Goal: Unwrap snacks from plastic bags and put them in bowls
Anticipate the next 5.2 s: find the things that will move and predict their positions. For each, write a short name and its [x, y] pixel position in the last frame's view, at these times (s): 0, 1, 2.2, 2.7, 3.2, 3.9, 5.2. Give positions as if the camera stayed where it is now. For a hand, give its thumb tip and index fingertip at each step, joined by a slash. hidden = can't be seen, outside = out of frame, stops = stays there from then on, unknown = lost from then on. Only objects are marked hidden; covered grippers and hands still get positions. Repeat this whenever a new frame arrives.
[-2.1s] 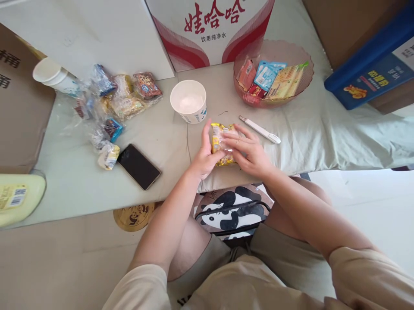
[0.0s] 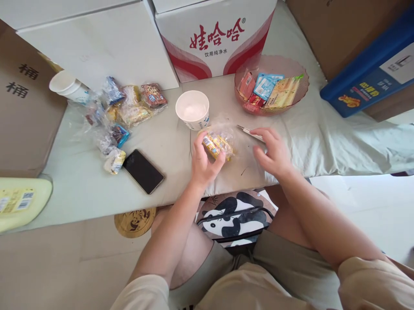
bunch of yellow-orange snack bars: [217, 146] [225, 153] [222, 158] [266, 132] [259, 96] stops
clear plastic wrap: [221, 140] [202, 158] [210, 175] [213, 163] [212, 167] [223, 164] [223, 166]
left hand: [225, 152]/[207, 130] [195, 148]/[193, 147] [199, 138]/[198, 147] [174, 139]/[172, 146] [179, 138]/[176, 144] [214, 192]/[211, 178] [204, 176]/[206, 179]
right hand: [253, 146]/[247, 134] [241, 155]/[238, 150] [228, 168]/[217, 146] [242, 149]/[256, 123] [254, 41]/[264, 63] [241, 187]/[236, 169] [244, 183]/[240, 173]

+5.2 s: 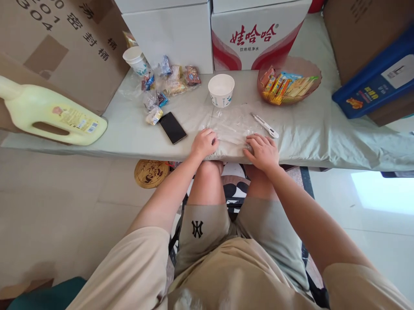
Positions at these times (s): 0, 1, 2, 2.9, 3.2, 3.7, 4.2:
clear plastic wrap: [232, 134] [234, 136] [232, 151] [245, 126] [237, 135] [239, 135] [235, 138]
left hand: [215, 140]/[216, 143] [207, 135]/[204, 134] [203, 146]/[205, 141] [238, 121]/[237, 125] [235, 128]/[235, 124] [226, 126]/[229, 127] [224, 136]/[233, 125]
right hand: [245, 150]/[244, 144] [261, 141]/[262, 145] [259, 153]/[255, 137] [243, 127]/[247, 130] [244, 129]/[241, 127] [251, 133]/[249, 135] [256, 128]/[256, 120]

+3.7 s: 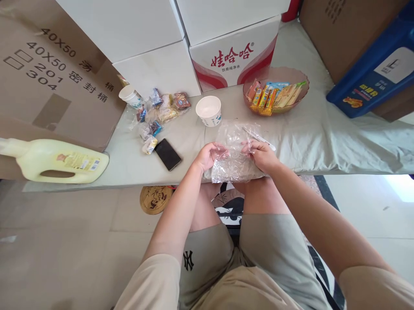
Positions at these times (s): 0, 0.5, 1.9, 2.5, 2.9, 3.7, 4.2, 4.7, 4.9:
clear plastic wrap: [234, 153] [230, 157] [234, 152] [237, 142] [231, 133] [208, 108] stops
small pale yellow snack packs: [149, 145] [149, 145] [149, 145] [149, 145] [149, 145] hidden hidden [140, 135] [199, 138]
clear plastic wrap: [148, 142] [148, 142] [148, 142] [148, 142] [148, 142] hidden hidden [146, 132] [207, 135]
left hand: [219, 147]/[223, 147] [218, 157]/[226, 145] [220, 147]/[220, 142] [226, 140]/[224, 137] [225, 127]/[224, 125] [189, 90]/[190, 91] unknown
right hand: [246, 151]/[244, 153] [250, 145]/[249, 136] [248, 146]/[248, 144] [244, 147]/[248, 147] [252, 141]/[250, 141] [250, 144]/[249, 145] [233, 165]/[232, 164] [234, 164]/[232, 163] [236, 161]/[233, 156]

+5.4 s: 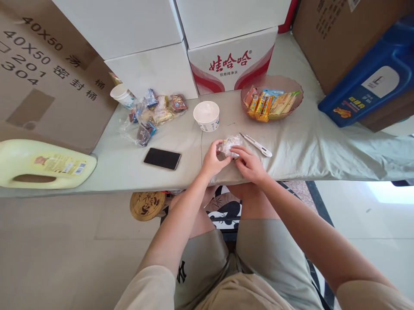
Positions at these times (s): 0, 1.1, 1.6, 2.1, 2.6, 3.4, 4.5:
white utility knife: [257, 145] [256, 144] [237, 155] [263, 157] [281, 136] stops
small pale yellow snack packs: [228, 148] [224, 156] [223, 158] [225, 156] [226, 160] [245, 158] [238, 160]
clear plastic wrap: [231, 146] [226, 154] [226, 156] [227, 154] [225, 154] [231, 158] [230, 176]
left hand: [230, 158]/[223, 143] [229, 164]/[221, 146] [230, 163]/[214, 142] [229, 162]/[219, 149] [222, 158]/[218, 151] [219, 158]/[214, 148] [226, 169]/[223, 157]
right hand: [238, 161]/[228, 153] [257, 148]/[258, 143] [244, 158]/[234, 152] [274, 160]/[262, 155] [233, 164]/[230, 152] [256, 145]/[255, 137] [244, 173]/[243, 175]

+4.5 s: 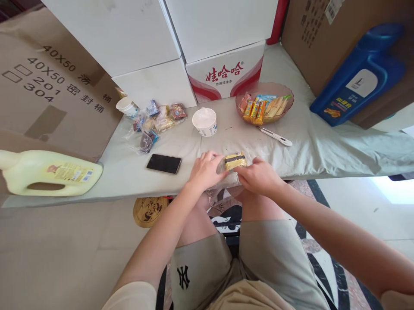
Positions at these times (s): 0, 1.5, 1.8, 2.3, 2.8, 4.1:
small pale yellow snack packs: [235, 161] [262, 97] stops
clear plastic wrap: [228, 177] [223, 145] [227, 162] stops
left hand: [224, 170]/[222, 159] [214, 153]/[215, 158] [229, 175]/[228, 166] [200, 144]/[198, 137] [204, 171]/[209, 171] [199, 161]/[193, 153]
right hand: [241, 173]/[241, 175] [249, 145]/[241, 123] [238, 150]/[231, 133] [259, 156]/[254, 150] [252, 171]/[250, 166] [264, 157]/[260, 159]

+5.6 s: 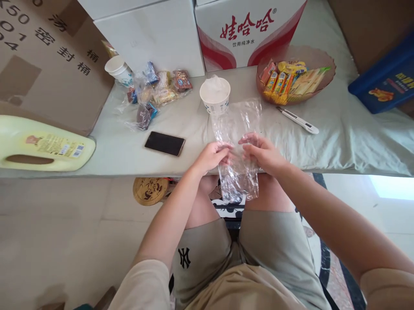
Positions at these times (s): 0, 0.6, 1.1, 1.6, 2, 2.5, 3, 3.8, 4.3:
clear plastic wrap: [237, 151] [237, 153] [239, 158] [238, 152] [233, 146] [237, 151] [245, 138] [219, 90] [218, 100]
left hand: [231, 150]/[233, 148] [218, 140]/[219, 150] [225, 155]/[229, 153] [231, 153]/[230, 147] [225, 148]/[224, 142] [222, 150]/[221, 146] [246, 154]/[242, 135] [212, 93]/[214, 90] [224, 107]/[221, 103]
right hand: [240, 147]/[241, 145] [252, 150]/[254, 151] [252, 143]/[251, 134] [244, 149]/[245, 143] [244, 149]/[242, 143] [255, 140]/[251, 142] [247, 148]/[252, 149] [259, 136]/[254, 138] [259, 135]/[254, 137]

